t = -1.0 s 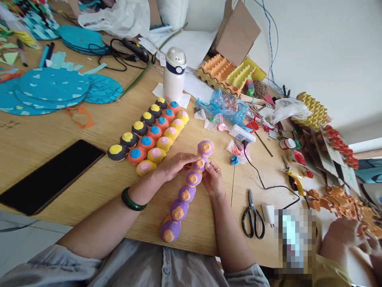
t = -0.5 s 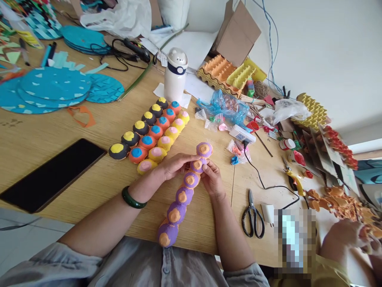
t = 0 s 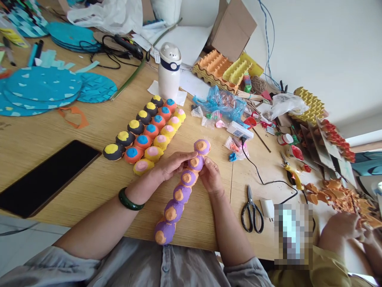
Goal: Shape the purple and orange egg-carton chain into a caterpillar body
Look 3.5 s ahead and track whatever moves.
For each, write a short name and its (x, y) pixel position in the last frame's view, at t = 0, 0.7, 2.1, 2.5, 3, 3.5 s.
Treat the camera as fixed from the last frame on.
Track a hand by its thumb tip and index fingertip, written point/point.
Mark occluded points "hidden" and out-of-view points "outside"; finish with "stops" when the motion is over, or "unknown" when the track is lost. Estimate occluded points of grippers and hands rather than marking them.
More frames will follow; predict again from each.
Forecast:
purple and orange egg-carton chain: (183, 191) (184, 193) (185, 182) (183, 184) (185, 182) (190, 187)
left hand: (199, 154)/(194, 162) (202, 158)/(193, 166) (202, 157)/(203, 147) (201, 161)/(199, 151) stops

